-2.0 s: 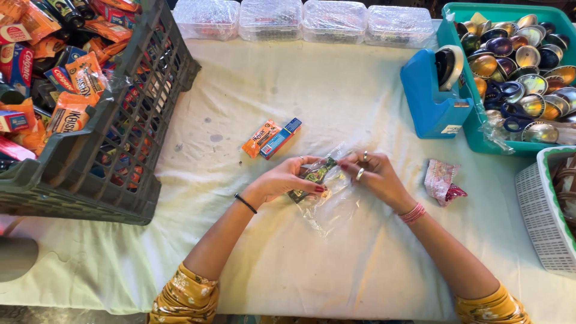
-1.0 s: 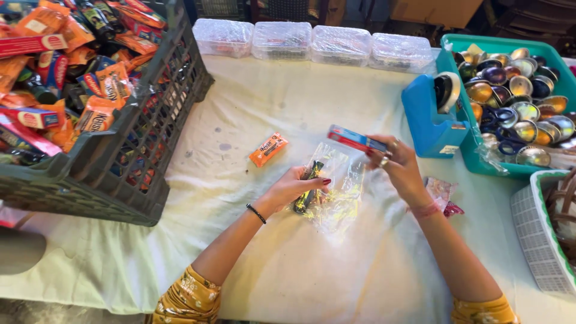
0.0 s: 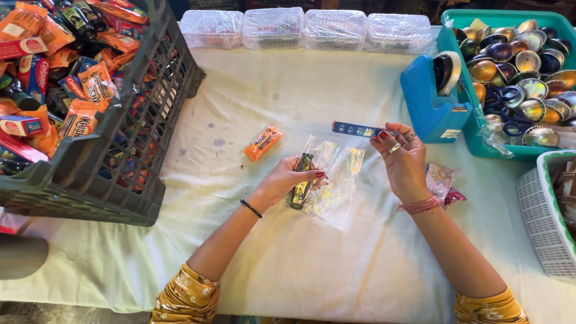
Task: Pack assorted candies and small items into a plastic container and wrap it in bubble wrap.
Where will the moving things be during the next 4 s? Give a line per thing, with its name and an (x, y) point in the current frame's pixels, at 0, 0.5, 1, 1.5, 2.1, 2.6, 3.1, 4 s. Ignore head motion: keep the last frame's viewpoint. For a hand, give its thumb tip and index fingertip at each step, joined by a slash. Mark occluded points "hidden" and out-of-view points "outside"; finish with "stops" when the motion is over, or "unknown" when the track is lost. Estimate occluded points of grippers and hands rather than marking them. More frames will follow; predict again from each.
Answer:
small clear plastic bag: (330, 183) (322, 181) (319, 181) (320, 181) (323, 181) (322, 180) (324, 194) (329, 203)
small dark bottle with green label: (301, 182) (298, 183) (295, 183) (296, 184) (299, 182) (299, 181) (301, 191) (303, 203)
blue and red Colgate toothpaste box: (363, 131) (369, 136) (356, 143) (364, 136) (357, 132) (367, 134) (364, 145) (348, 155)
left hand: (320, 172)/(317, 171) (312, 166)/(317, 155) (312, 163)/(313, 156) (314, 167)/(311, 157) (317, 166)/(314, 157) (316, 164)/(315, 155) (316, 155)/(314, 142) (322, 163)/(321, 159)
right hand: (386, 135)/(391, 125) (389, 140)/(387, 136) (382, 145)/(383, 135) (389, 140)/(397, 130) (387, 132)/(394, 122) (399, 131)/(404, 121) (390, 137)/(396, 129) (375, 142)/(376, 134)

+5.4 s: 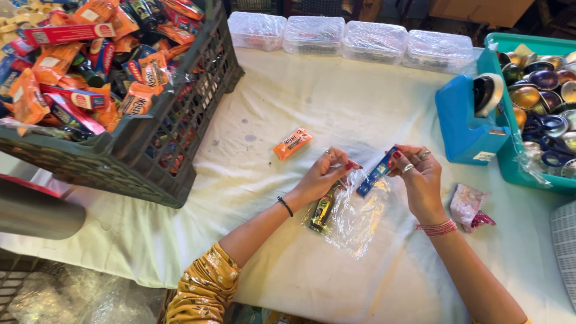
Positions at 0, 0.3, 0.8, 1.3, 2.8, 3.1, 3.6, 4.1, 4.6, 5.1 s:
small clear plastic bag: (349, 207) (346, 205) (359, 191) (356, 191) (357, 196) (360, 191) (362, 204) (359, 187) (359, 188) (354, 186)
small dark bottle with green label: (323, 209) (324, 204) (339, 181) (333, 183) (334, 185) (334, 183) (335, 198) (332, 182) stops
blue and red Colgate toothpaste box: (378, 172) (348, 194) (360, 181) (352, 186) (346, 192) (347, 188) (346, 202) (345, 186) stops
orange Keish packet: (292, 144) (292, 144) (292, 144) (292, 144) (292, 144) (292, 144) (286, 153) (414, 126) (396, 156) (370, 184)
left hand: (348, 166)/(345, 163) (346, 162)/(342, 159) (341, 163)/(344, 168) (346, 178)/(358, 172) (352, 188)/(357, 181) (352, 181)/(357, 177) (348, 183)/(349, 173) stops
right hand: (398, 155)/(397, 149) (375, 172)/(369, 163) (382, 175)/(383, 157) (397, 162)/(377, 160) (392, 164)/(376, 171) (381, 137)/(384, 135) (304, 153)/(287, 139) (409, 135)/(415, 120) (410, 150)/(402, 142) (385, 163)/(378, 161)

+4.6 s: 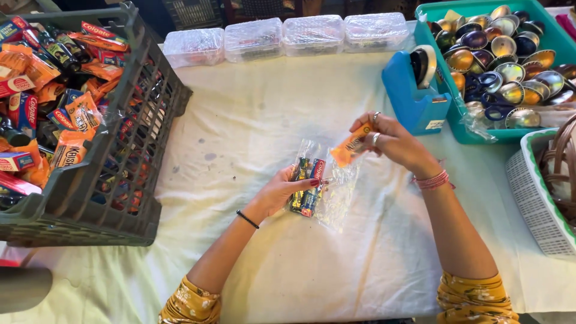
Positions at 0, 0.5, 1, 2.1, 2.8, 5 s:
orange Keish packet: (352, 146) (333, 178) (331, 191) (327, 185) (333, 189) (334, 186)
left hand: (315, 182)/(318, 173) (312, 178)/(316, 170) (299, 159)/(313, 155) (283, 151)/(291, 156) outside unknown
right hand: (365, 138)/(356, 130) (344, 155)/(337, 154) (340, 165)/(336, 163) (332, 150)/(329, 152) (333, 155)/(332, 158) (335, 153)/(334, 156)

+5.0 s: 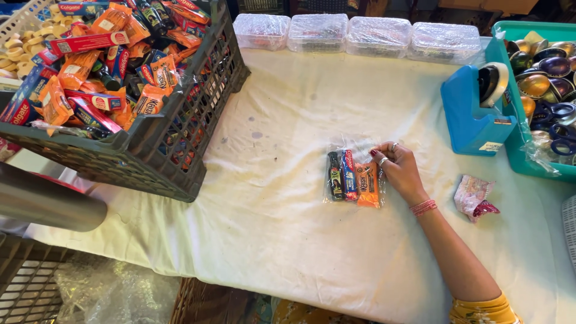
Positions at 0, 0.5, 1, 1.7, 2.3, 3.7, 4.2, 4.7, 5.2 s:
small clear plastic bag: (354, 176) (354, 176) (354, 177) (387, 159) (426, 133) (374, 163) (370, 166) (359, 173) (359, 173)
small dark bottle with green label: (335, 176) (335, 177) (336, 178) (372, 149) (406, 123) (359, 153) (359, 153) (343, 161) (343, 161)
blue and red Colgate toothpaste box: (348, 175) (349, 176) (350, 177) (385, 154) (419, 133) (373, 161) (372, 159) (356, 172) (356, 172)
orange Keish packet: (367, 184) (368, 185) (368, 186) (398, 171) (431, 147) (384, 177) (382, 188) (358, 185) (358, 185)
clear hinged plastic container: hidden hidden hidden (365, 148) (366, 167) (377, 164) (376, 165) (361, 166) (354, 177)
right hand: (374, 152)/(372, 156) (374, 153)/(373, 155) (374, 153)/(373, 156) (407, 145)/(411, 137) (452, 122)/(456, 116) (394, 181)/(388, 171) (376, 166)/(373, 140) (382, 163)/(378, 150) (419, 141)/(406, 139)

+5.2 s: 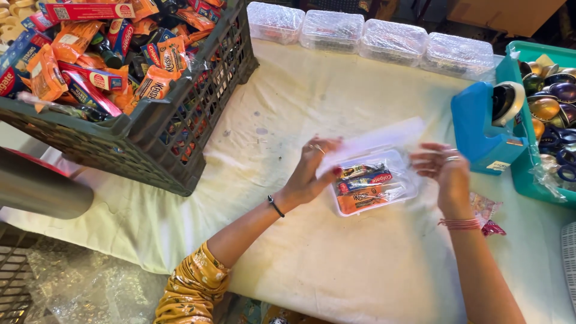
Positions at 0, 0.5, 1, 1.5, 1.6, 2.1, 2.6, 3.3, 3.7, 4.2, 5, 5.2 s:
clear hinged plastic container: (372, 183) (374, 178) (374, 176) (377, 177) (377, 176) (383, 174) stops
bubble wrap sheet: (90, 283) (90, 283) (90, 283) (74, 296) (67, 290) (217, 270) (240, 270) (338, 130) (348, 147) (345, 203) (360, 223) (359, 229)
left hand: (340, 170)/(333, 137) (350, 222)/(366, 200) (52, 286)/(9, 298) outside outside (276, 300)/(279, 291) (154, 290)/(144, 281) (234, 249)/(222, 204) (361, 162)/(378, 130) (367, 310)/(372, 278) (329, 175)/(330, 174) (333, 168)/(336, 169)
right hand: (437, 151)/(421, 148) (389, 174)/(395, 147) (387, 173)/(393, 147) (390, 172)/(395, 147) (390, 172)/(395, 145) (306, 259)/(294, 222) (322, 228)/(308, 222) (430, 156)/(425, 147) (436, 166)/(434, 154) (436, 181)/(429, 173) (422, 153)/(422, 147) (426, 157)/(422, 158)

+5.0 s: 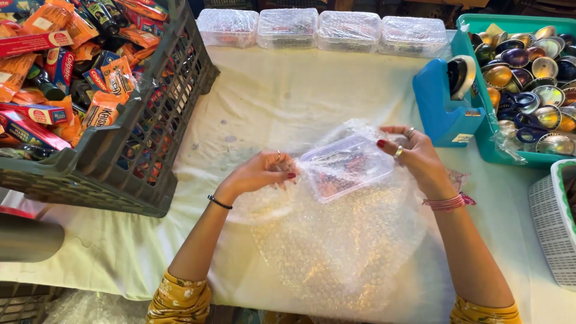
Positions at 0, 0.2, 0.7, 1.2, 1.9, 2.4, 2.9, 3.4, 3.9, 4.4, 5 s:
small clear plastic bag: (344, 171) (344, 171) (344, 171) (344, 171) (361, 153) (374, 140) (362, 134) (346, 126) (313, 162) (331, 159) (328, 161)
small dark bottle with green label: (335, 161) (335, 161) (335, 161) (335, 161) hidden hidden hidden (339, 136) (307, 167) (327, 170) (325, 172)
blue and red Colgate toothpaste box: (339, 172) (339, 172) (339, 172) (339, 172) hidden hidden hidden hidden hidden (330, 158) (329, 162)
orange Keish packet: (340, 185) (340, 185) (340, 185) (340, 185) hidden hidden hidden (337, 113) (331, 132) (326, 147) (325, 147)
clear hinged plastic container: (347, 167) (347, 167) (347, 167) (347, 167) (354, 168) (372, 140) (383, 108) (352, 127) (316, 161) (336, 160) (335, 161)
bubble wrap sheet: (333, 221) (334, 226) (339, 216) (302, 197) (271, 197) (272, 191) (305, 192) (313, 189) (316, 180) (316, 176) (315, 175)
left hand: (294, 177)/(296, 176) (296, 170)/(300, 170) (294, 159)/(291, 165) (251, 129)/(254, 136) (336, 220)/(332, 161) (340, 212)/(324, 159) (373, 180)/(347, 146) (370, 208)/(362, 164) (384, 242)/(371, 212) (384, 239)/(383, 203) (384, 239)/(385, 203)
right hand: (380, 143)/(381, 136) (386, 146)/(384, 147) (408, 127)/(405, 129) (396, 140)/(387, 149) (369, 160)/(368, 136) (422, 144)/(413, 118) (406, 139)/(429, 104) (397, 146)/(400, 125) (354, 184)/(360, 157) (376, 180)/(371, 155) (364, 195)/(364, 150)

